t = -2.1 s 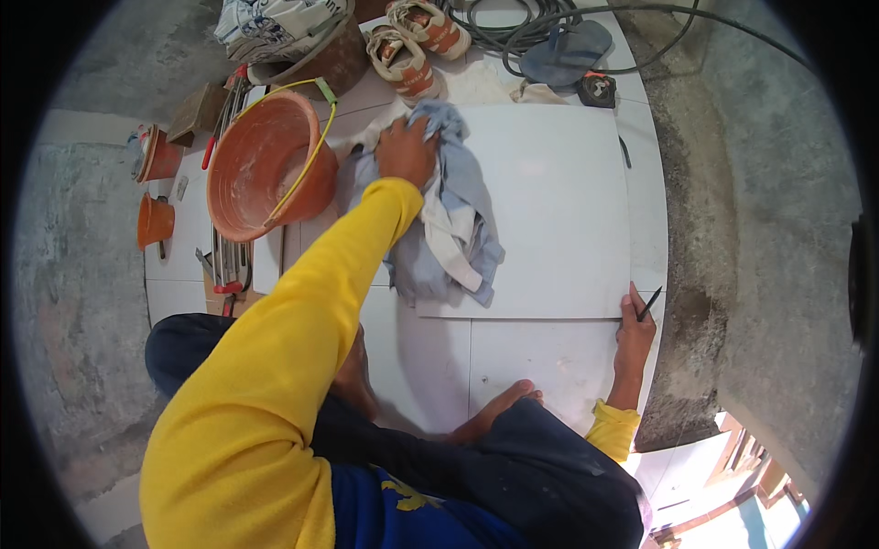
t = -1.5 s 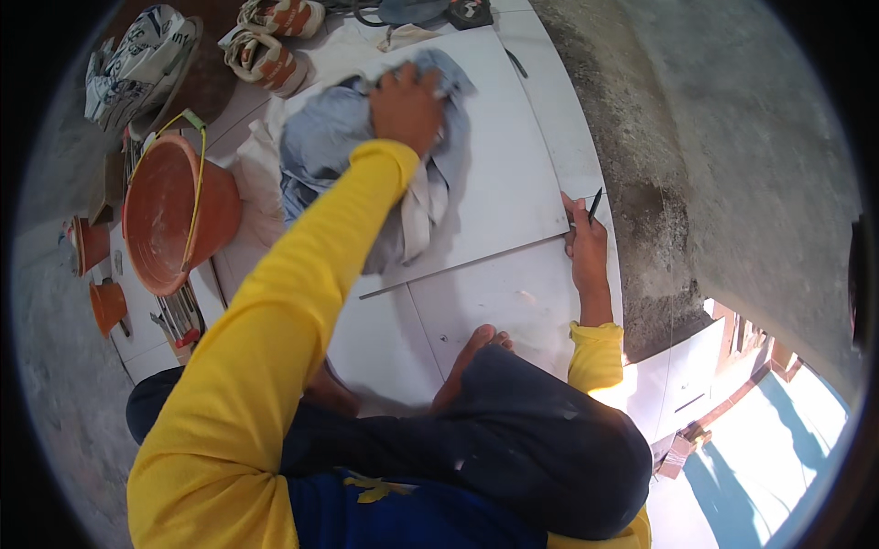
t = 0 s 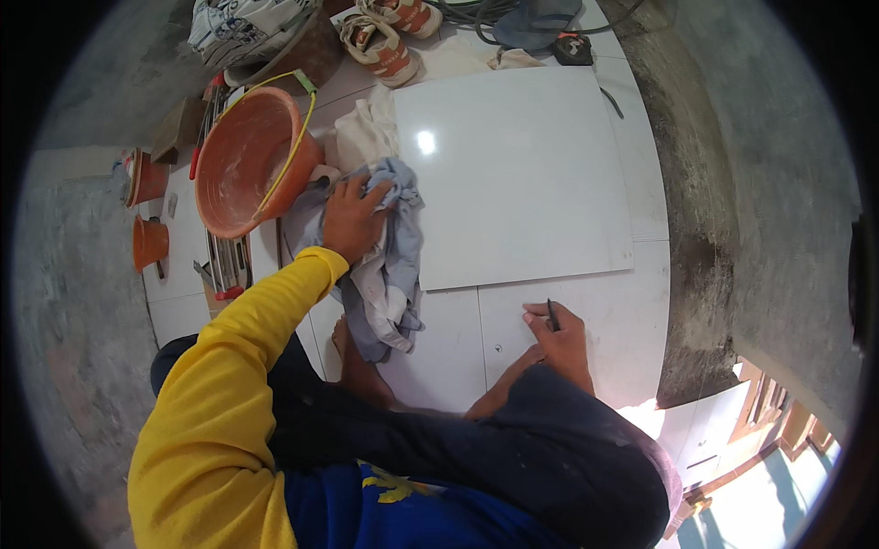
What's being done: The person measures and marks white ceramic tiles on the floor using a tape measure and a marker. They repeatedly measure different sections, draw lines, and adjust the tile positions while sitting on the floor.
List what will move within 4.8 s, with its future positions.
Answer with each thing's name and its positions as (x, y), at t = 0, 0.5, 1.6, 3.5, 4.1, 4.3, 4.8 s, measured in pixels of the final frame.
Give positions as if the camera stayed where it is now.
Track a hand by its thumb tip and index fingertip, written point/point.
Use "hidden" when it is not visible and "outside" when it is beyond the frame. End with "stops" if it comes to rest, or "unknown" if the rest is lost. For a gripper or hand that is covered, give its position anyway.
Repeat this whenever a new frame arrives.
blue-grey and white rag: (378, 258) (411, 219) (281, 289) (275, 282) stops
orange and black tape measure: (571, 49) (571, 49) (571, 49) (675, 268) (660, 264) (650, 269) (651, 272)
black marker with white end: (552, 316) (513, 293) (621, 138) (674, 254) (659, 249) (648, 256) (653, 259)
left hand: (384, 214)/(392, 186) (426, 156)/(425, 130) (316, 297)/(313, 277) (415, 270)/(409, 269) (417, 282)/(414, 281) stops
right hand: (531, 314)/(529, 311) (491, 291)/(487, 277) (597, 154)/(608, 141) (669, 297)/(668, 248) (662, 290)/(659, 245) (649, 298)/(649, 248) (644, 292)/(655, 248)

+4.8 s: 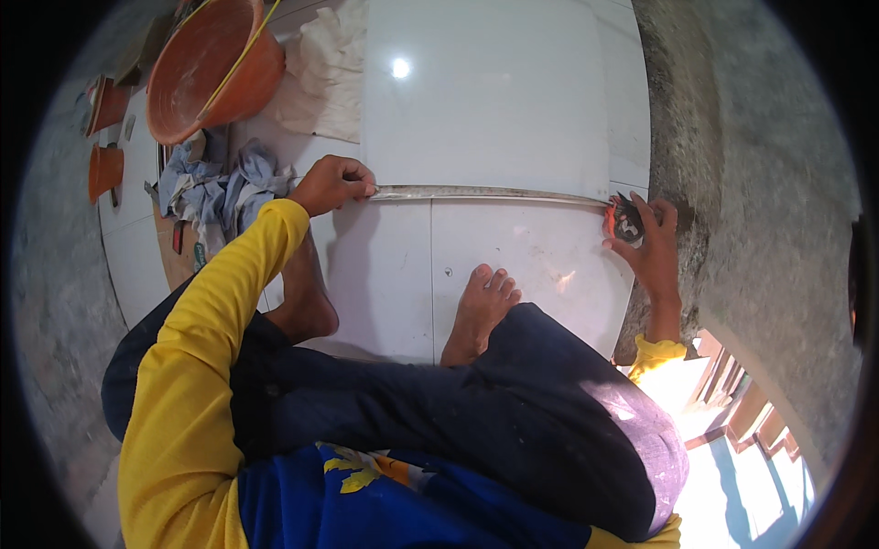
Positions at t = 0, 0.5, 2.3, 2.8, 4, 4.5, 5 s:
orange and black tape measure: (625, 221) (629, 218) (623, 221) (622, 221) (616, 223) (620, 232) (608, 237)
black marker with white end: (630, 207) (595, 211) (562, 226) (561, 225) (638, 241) (632, 229) (642, 241)
left hand: (369, 189)/(367, 191) (371, 189)/(369, 189) (372, 189)/(369, 188) (372, 189)/(369, 188) (366, 191)/(365, 193) (372, 169)/(372, 169) (579, 60)/(583, 60)
right hand: (616, 239)/(635, 196) (595, 226)/(581, 198) (537, 213)/(541, 206) (537, 213)/(540, 206) (600, 211)/(618, 190) (613, 244)/(624, 207) (598, 233)/(614, 195)

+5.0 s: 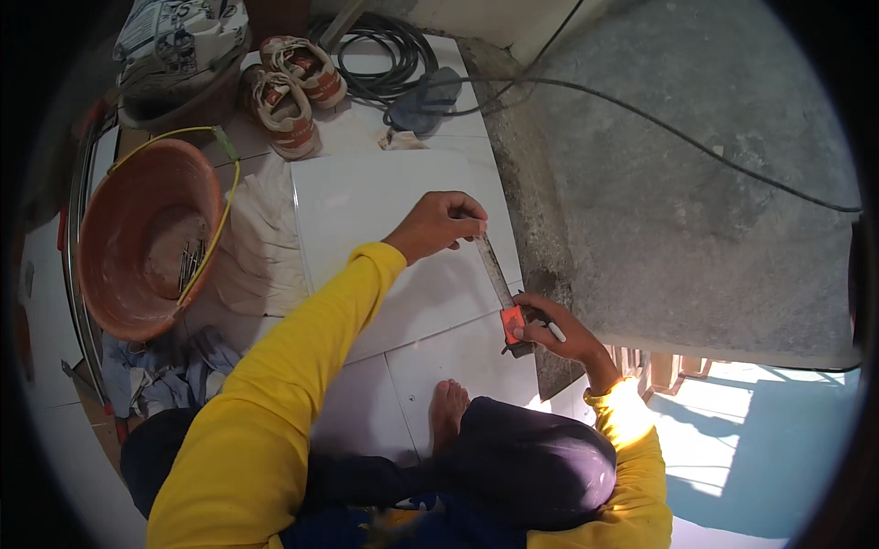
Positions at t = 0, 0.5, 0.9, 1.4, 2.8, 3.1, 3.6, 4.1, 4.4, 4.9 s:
orange and black tape measure: (518, 328) (508, 268) (468, 234) (362, 158) (372, 160) stops
black marker with white end: (545, 324) (546, 256) (514, 229) (529, 162) (504, 156) (504, 156) (505, 157) (506, 158) (506, 158) (514, 159)
left hand: (483, 227)/(482, 222) (508, 227)/(522, 242) (483, 207)/(481, 221) (374, 142)/(358, 154) (392, 139)/(380, 143) (393, 139)/(382, 145) (390, 139)/(376, 143) (393, 140)/(381, 145) (391, 140)/(378, 144) (401, 137)/(388, 141)
right hand: (521, 333)/(516, 303) (520, 242)/(511, 242) (493, 210)/(488, 225) (524, 144)/(516, 149) (497, 140)/(492, 150) (498, 140)/(491, 151) (500, 139)/(493, 148) (500, 140)/(493, 150) (498, 139)/(494, 147) (500, 137)/(498, 144)

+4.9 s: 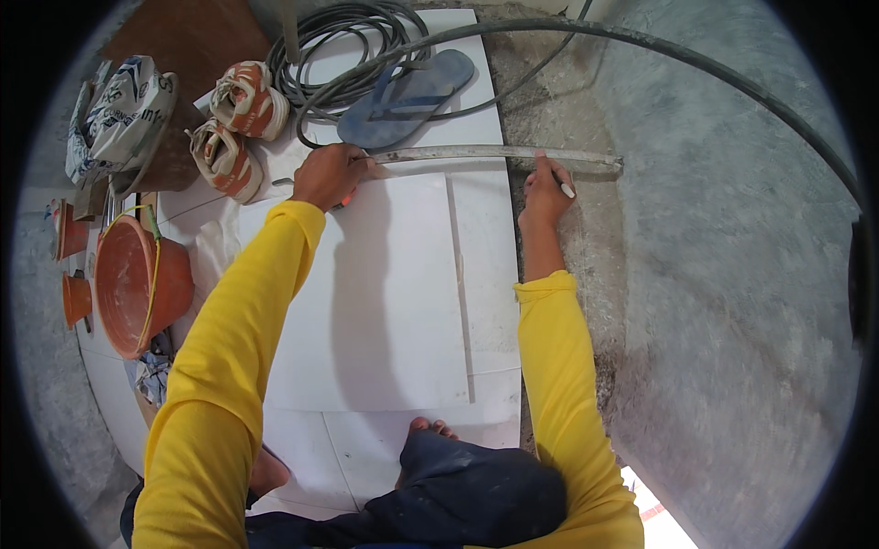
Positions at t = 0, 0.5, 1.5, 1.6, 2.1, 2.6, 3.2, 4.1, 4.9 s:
orange and black tape measure: (341, 195) (379, 367) (478, 218) (474, 203) (470, 173) (452, 172) (454, 175) (447, 197) (430, 183)
black marker with white end: (562, 184) (524, 310) (497, 221) (492, 206) (485, 175) (473, 173) (478, 171) (456, 197) (452, 175)
left hand: (369, 163)/(362, 166) (403, 328)/(407, 341) (381, 210)/(397, 210) (374, 203)/(389, 206) (272, 209)/(266, 201) (246, 208)/(245, 199) (243, 207)/(246, 202) (236, 231)/(231, 214) (241, 216)/(243, 209)
right hand: (540, 150)/(539, 160) (521, 268)/(512, 261) (470, 231)/(467, 207) (469, 216)/(465, 195) (462, 186)/(461, 164) (453, 186)/(451, 163) (454, 190)/(454, 165) (435, 209)/(438, 188) (441, 193)/(433, 161)

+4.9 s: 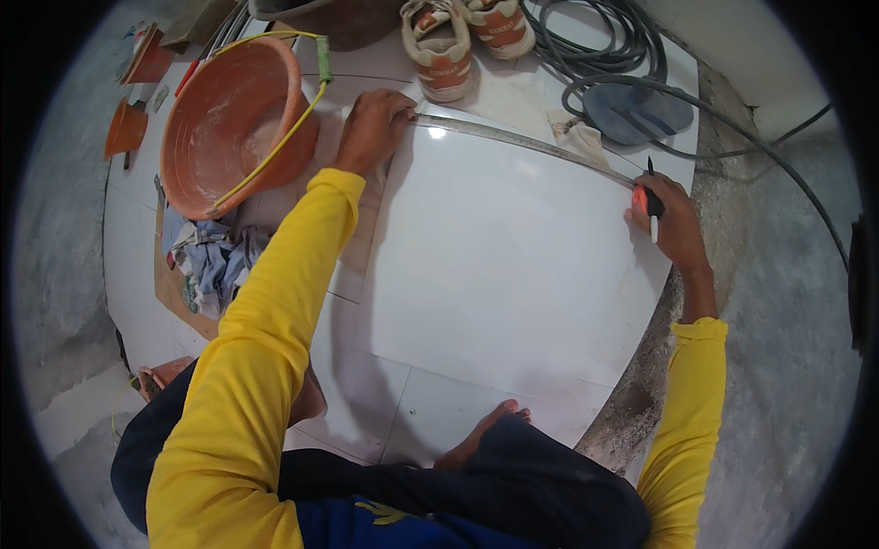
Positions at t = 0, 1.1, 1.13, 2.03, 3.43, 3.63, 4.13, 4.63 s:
black marker with white end: (652, 203) (609, 201) (609, 201) (608, 193) stops
left hand: (414, 114)/(418, 107) (538, 151)/(542, 148) (539, 152)/(543, 149) (538, 148)/(542, 145) stops
right hand: (635, 211)/(643, 181) (595, 184)/(590, 170) (591, 184)/(586, 171) (583, 176)/(584, 170) stops

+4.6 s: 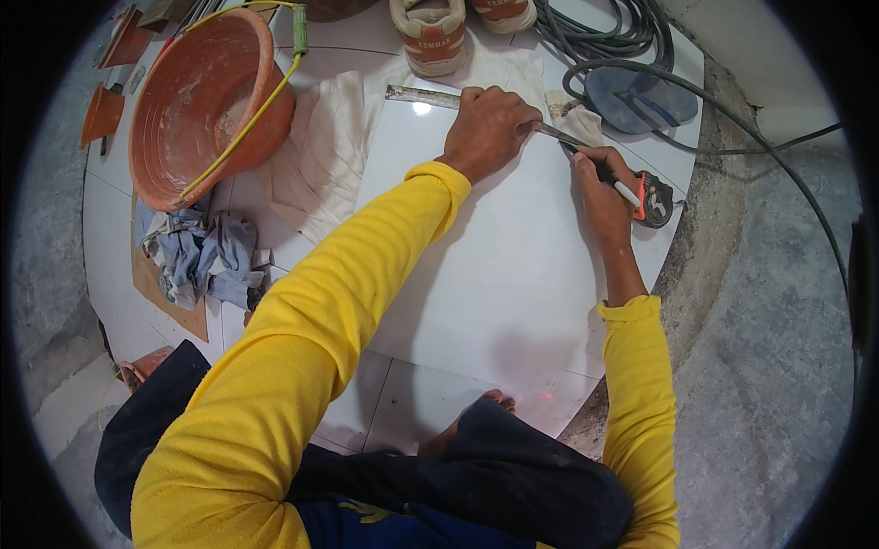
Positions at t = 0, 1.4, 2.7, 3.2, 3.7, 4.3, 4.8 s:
large white ceramic tile: (470, 251) (470, 251) (483, 230) (484, 233) stops
orange and black tape measure: (652, 200) (632, 196) (597, 413) (577, 429) stops
black marker with white end: (606, 177) (621, 184) (569, 378) (565, 404) (516, 392) stops
left hand: (530, 126)/(537, 123) (510, 98)/(516, 95) (368, 173)/(368, 172) (383, 167)/(375, 175) (396, 171)/(379, 174) stops
right hand: (580, 159)/(581, 154) (584, 193)/(619, 166) (563, 368)/(572, 363) (561, 390)/(553, 368) (495, 382)/(495, 375) stops

